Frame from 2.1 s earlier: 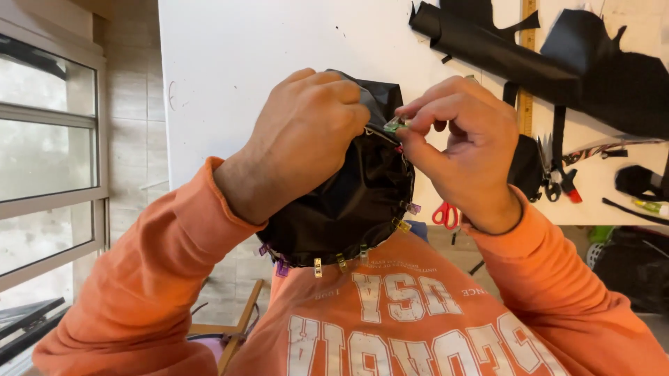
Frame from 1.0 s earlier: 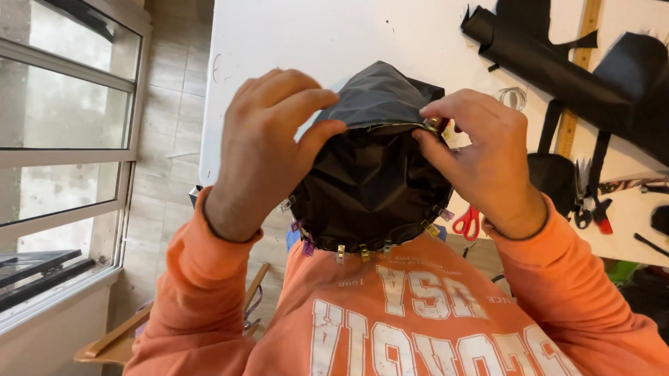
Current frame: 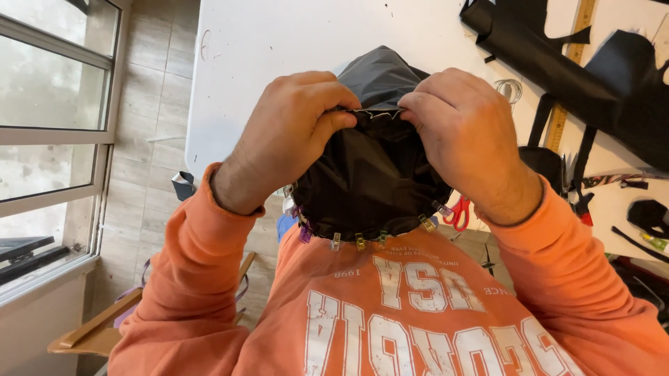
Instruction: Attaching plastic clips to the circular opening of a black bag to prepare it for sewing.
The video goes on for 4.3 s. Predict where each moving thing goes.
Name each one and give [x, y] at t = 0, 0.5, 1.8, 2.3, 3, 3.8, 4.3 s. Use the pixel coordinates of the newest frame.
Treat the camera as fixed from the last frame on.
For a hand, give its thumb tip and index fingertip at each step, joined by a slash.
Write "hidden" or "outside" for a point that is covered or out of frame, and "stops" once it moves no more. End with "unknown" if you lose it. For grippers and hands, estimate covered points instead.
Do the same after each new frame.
black fabric bag: [373, 155] [372, 162] [386, 155] [415, 139] [466, 126] [421, 132] [385, 150]
green plastic clip: hidden hidden hidden [455, 124] [487, 125] [478, 123] hidden
yellow plastic clip: hidden hidden hidden hidden hidden [505, 110] [429, 111]
left hand: [354, 115]/[356, 114] [385, 110]/[369, 112] [384, 109]/[377, 117] [395, 104]/[382, 117] [436, 100]/[424, 111] [388, 129]/[412, 106] [364, 125]/[381, 102]
right hand: [406, 99]/[407, 104] [409, 100]/[409, 100] [414, 113]/[419, 109] [527, 54]/[514, 65] [445, 117]/[444, 121] [510, 116]/[513, 107] [436, 101]/[428, 104]

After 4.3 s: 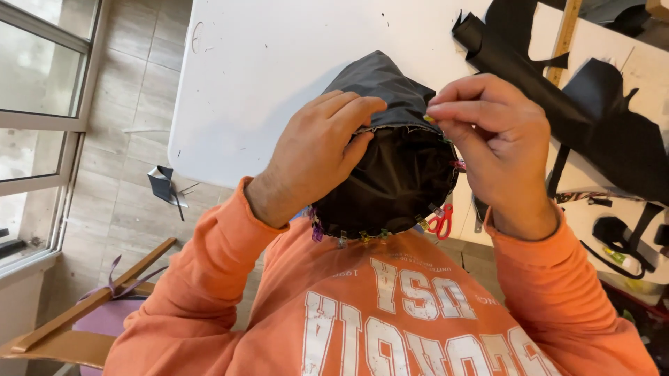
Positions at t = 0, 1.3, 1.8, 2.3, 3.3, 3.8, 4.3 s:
black fabric bag: [384, 155] [382, 162] [387, 157] [387, 156] [401, 158] [402, 154] [413, 154]
yellow plastic clip: [430, 119] [378, 118] [384, 118] [379, 122] hidden hidden hidden
left hand: [364, 129]/[382, 107] [364, 120]/[362, 126] [370, 121]/[372, 123] [361, 124]/[367, 126] [394, 110]/[386, 128] [403, 122]/[401, 114] [416, 103]/[398, 133]
right hand: [437, 110]/[429, 112] [378, 115]/[390, 99] [424, 124]/[419, 124] [427, 120]/[433, 130] [430, 126]/[445, 136] [429, 124]/[438, 124] [432, 124]/[438, 126]

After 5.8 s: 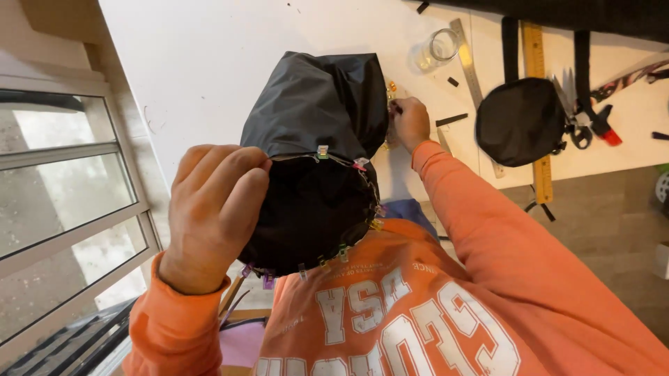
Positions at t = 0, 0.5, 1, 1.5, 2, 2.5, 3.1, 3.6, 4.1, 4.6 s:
black fabric bag: [316, 162] [298, 171] [279, 214] [260, 239] [290, 225] [294, 215] [302, 208] [305, 211] [308, 204] [311, 201]
green plastic clip: [322, 153] [318, 151] [297, 168] [274, 187] [296, 175] [297, 176] [298, 173] [299, 178] [305, 179] [307, 175]
pink-red plastic clip: hidden [400, 98] [284, 170] [232, 184] hidden hidden hidden hidden hidden hidden
left hand: [256, 160]/[257, 188] [258, 153]/[256, 180] [267, 172]/[256, 201] [213, 182]/[206, 217] [293, 180]/[272, 183] [278, 169]/[262, 196] [280, 172]/[264, 194] [285, 180]/[271, 192] [279, 180]/[271, 200] [281, 167]/[272, 197]
right hand: [396, 110]/[390, 106] [404, 93]/[402, 95] [283, 158]/[311, 166] [284, 195]/[287, 148] [281, 195]/[287, 184] [298, 176]/[296, 173] [322, 177]/[326, 172] [299, 184]/[312, 174] [318, 163]/[327, 166] [324, 170]/[328, 169]

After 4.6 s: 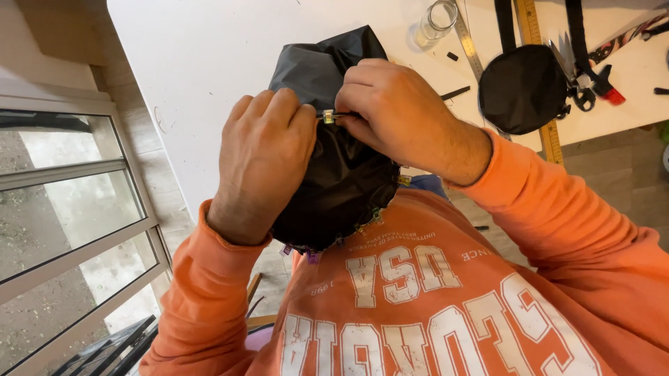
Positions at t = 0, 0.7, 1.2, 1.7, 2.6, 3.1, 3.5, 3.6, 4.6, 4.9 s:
yellow plastic clip: hidden hidden [237, 162] hidden hidden hidden hidden hidden hidden [218, 172]
pink-red plastic clip: hidden hidden hidden hidden [254, 131] [251, 125] [249, 127] [247, 128] [232, 141] [236, 140]
left hand: [304, 107]/[297, 138] [311, 109]/[294, 125] [359, 114]/[362, 100] [352, 108]/[351, 118] [354, 102]/[345, 118] [356, 93]/[349, 103] [350, 92]/[345, 95] [347, 104]/[343, 93] [331, 93]/[326, 112] [341, 103]/[332, 116]
right hand: [343, 115]/[348, 111] [375, 120]/[380, 115] [375, 127]/[376, 123] [385, 131]/[389, 128] [374, 125]/[379, 119] [374, 112]/[382, 109] [368, 98]/[385, 98] [353, 117]/[376, 99] [373, 124]/[375, 126] [372, 120]/[373, 117]

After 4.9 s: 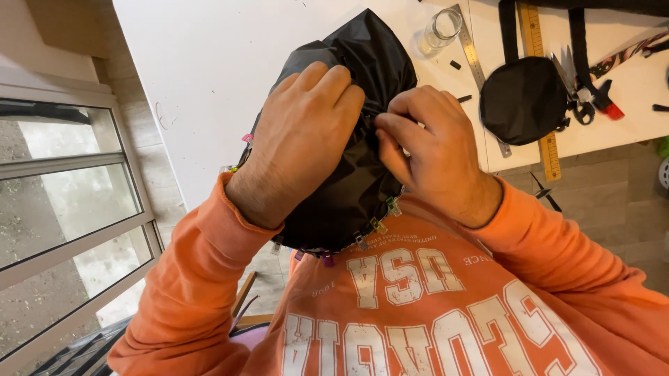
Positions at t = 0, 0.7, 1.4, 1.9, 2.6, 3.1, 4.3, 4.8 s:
black fabric bag: [343, 144] [343, 142] [343, 146] [320, 156] [281, 141] [247, 90] [282, 154] [290, 41]
green plastic clip: hidden hidden hidden [309, 105] [263, 61] outside hidden hidden
yellow plastic clip: [229, 168] [230, 166] [240, 161] [246, 159] [181, 91] [122, 29] [296, 270] [261, 176]
pink-red plastic clip: [248, 138] [248, 136] [247, 131] [266, 123] [222, 64] outside [325, 268] [293, 183]
left hand: [352, 105]/[343, 118] [355, 101]/[344, 116] [365, 98]/[353, 107] [202, 155]/[176, 147] [221, 92]/[187, 85] [176, 132]/[107, 83] unknown
right hand: [382, 123]/[383, 121] [378, 112]/[397, 114] [387, 114]/[393, 116] [388, 109]/[381, 105] [358, 89]/[354, 90] outside [297, 44]/outside outside

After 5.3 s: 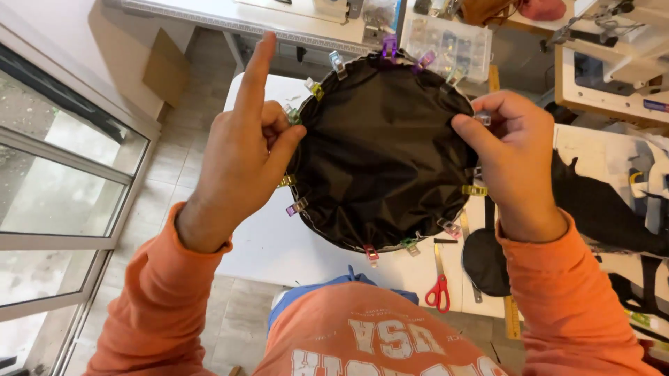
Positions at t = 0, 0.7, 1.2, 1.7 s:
black fabric bag: [382, 154] [368, 208] [369, 226] [364, 242]
green plastic clip: [411, 247] [383, 292] [383, 312] hidden
yellow plastic clip: [285, 182] [278, 237] [288, 262] [288, 283]
left hand: [295, 127]/[265, 38] [338, 153]/[330, 117] [364, 171]/[349, 174] [372, 208]/[356, 209]
right hand: [460, 114]/[472, 117] [431, 181]/[439, 184] [420, 199]/[432, 179] [381, 215]/[373, 190]

